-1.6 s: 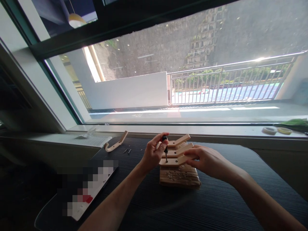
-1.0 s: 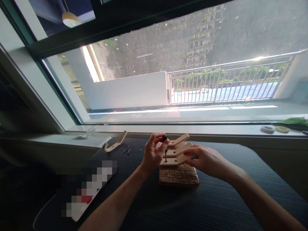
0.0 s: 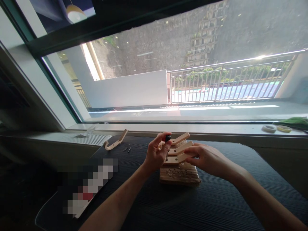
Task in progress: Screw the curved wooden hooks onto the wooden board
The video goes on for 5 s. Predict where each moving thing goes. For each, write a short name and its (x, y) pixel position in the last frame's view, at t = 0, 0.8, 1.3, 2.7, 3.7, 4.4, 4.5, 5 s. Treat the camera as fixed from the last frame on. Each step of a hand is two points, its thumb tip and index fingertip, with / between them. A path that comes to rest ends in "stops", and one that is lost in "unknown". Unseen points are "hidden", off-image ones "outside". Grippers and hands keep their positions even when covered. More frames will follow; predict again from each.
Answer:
left hand: (171, 143)/(172, 134) (169, 141)/(172, 133) (168, 142)/(169, 137) (166, 143)/(168, 137) (162, 165)/(161, 158) stops
right hand: (187, 158)/(182, 155) (186, 158)/(182, 153) (186, 158)/(182, 153) (184, 136)/(179, 129) (163, 138)/(159, 137) stops

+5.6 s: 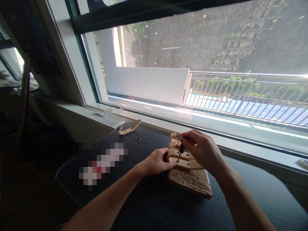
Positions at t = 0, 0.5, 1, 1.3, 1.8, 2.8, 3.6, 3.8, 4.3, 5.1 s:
black-handled screwdriver: (181, 149) (182, 150) (183, 149) (180, 150) (180, 151) (184, 148) (183, 149) (182, 149) (183, 149) (187, 154)
left hand: (175, 165)/(175, 159) (175, 166)/(176, 159) (175, 165)/(176, 159) (174, 165)/(174, 159) (175, 165)/(174, 159) (175, 165)/(174, 159) (175, 165)/(174, 160) (175, 165)/(173, 159) (174, 165)/(173, 161) (177, 175)/(173, 173)
right hand: (183, 139)/(180, 138) (185, 139)/(179, 138) (184, 139)/(179, 139) (181, 140)/(176, 138) (181, 142)/(175, 137) (183, 138)/(183, 140) (184, 139)/(185, 141) (183, 141)/(180, 139) (183, 141)/(183, 138) (185, 145)/(184, 142)

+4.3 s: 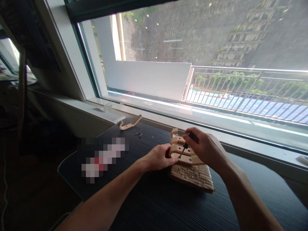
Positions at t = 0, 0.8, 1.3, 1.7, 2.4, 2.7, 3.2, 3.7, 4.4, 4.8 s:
black-handled screwdriver: (186, 144) (190, 149) (189, 149) (190, 149) (191, 148) (190, 150) (188, 150) (184, 147) (188, 149) (194, 151)
left hand: (176, 160)/(175, 156) (180, 170)/(175, 168) (179, 170)/(174, 168) (180, 170)/(175, 168) (179, 170)/(176, 168) (179, 171)/(176, 167) (180, 171)/(177, 168) (178, 165)/(175, 163) (180, 166)/(178, 162) (180, 164)/(180, 159)
right hand: (186, 136)/(186, 134) (188, 140)/(187, 138) (187, 141)/(187, 140) (188, 141)/(187, 140) (191, 139)/(191, 139) (189, 142)/(187, 140) (185, 139)/(189, 142) (180, 136)/(182, 140) (186, 136)/(187, 139) (196, 147)/(189, 146)

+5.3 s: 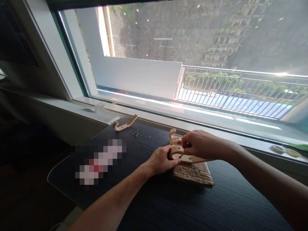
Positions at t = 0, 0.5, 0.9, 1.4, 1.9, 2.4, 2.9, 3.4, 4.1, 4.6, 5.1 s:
black-handled screwdriver: (186, 147) (184, 147) (188, 145) (187, 148) (199, 152) (195, 152) (189, 150) (191, 153) (190, 150) (190, 152) (187, 151)
left hand: (179, 161)/(177, 154) (179, 162)/(177, 153) (179, 162)/(177, 154) (179, 161)/(177, 153) (182, 166)/(181, 159) (181, 165)/(180, 159) (181, 166)/(180, 159) (182, 166)/(178, 161) (182, 162)/(180, 158) (182, 162)/(178, 160) (182, 162)/(175, 162)
right hand: (184, 149)/(186, 152) (187, 148)/(184, 150) (187, 148)/(186, 144) (185, 146)/(191, 148) (203, 149)/(202, 151) (198, 150)/(195, 153) (192, 150)/(190, 153) (193, 151)/(192, 152) (193, 151)/(190, 151) (189, 148)/(195, 151) (186, 146)/(189, 149)

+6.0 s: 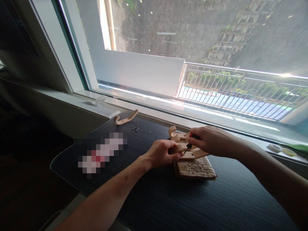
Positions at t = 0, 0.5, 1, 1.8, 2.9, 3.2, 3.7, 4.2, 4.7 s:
right hand: (188, 138)/(192, 142) (192, 143)/(191, 145) (195, 145)/(193, 142) (195, 145)/(192, 144) (187, 141)/(192, 143) (192, 144)/(190, 141) (187, 139)/(193, 143) (187, 139)/(189, 142) (187, 137)/(187, 138)

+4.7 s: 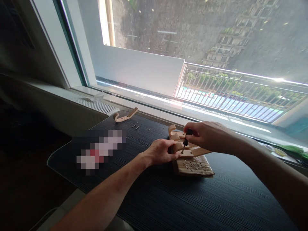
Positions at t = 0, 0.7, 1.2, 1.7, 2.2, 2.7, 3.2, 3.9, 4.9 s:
black-handled screwdriver: (186, 141) (188, 142) (188, 141) (188, 142) (189, 143) (203, 144) (198, 142) (197, 125) (200, 129)
wooden board with curved hooks: (191, 156) (190, 156) (190, 156) (189, 156) (190, 156) (192, 156) (190, 141) (184, 132) (175, 120)
left hand: (180, 156)/(175, 153) (180, 155)/(175, 152) (180, 155)/(175, 152) (180, 155)/(176, 151) (180, 155)/(175, 152) (166, 142)/(168, 140) (176, 130)/(173, 125) (169, 137)/(176, 130) (153, 123)/(161, 122)
right hand: (187, 136)/(187, 137) (188, 134)/(190, 136) (188, 131)/(191, 135) (190, 137)/(192, 141) (188, 135)/(193, 139) (204, 142)/(203, 145) (207, 143)/(199, 141) (208, 126)/(201, 124) (201, 134)/(196, 126)

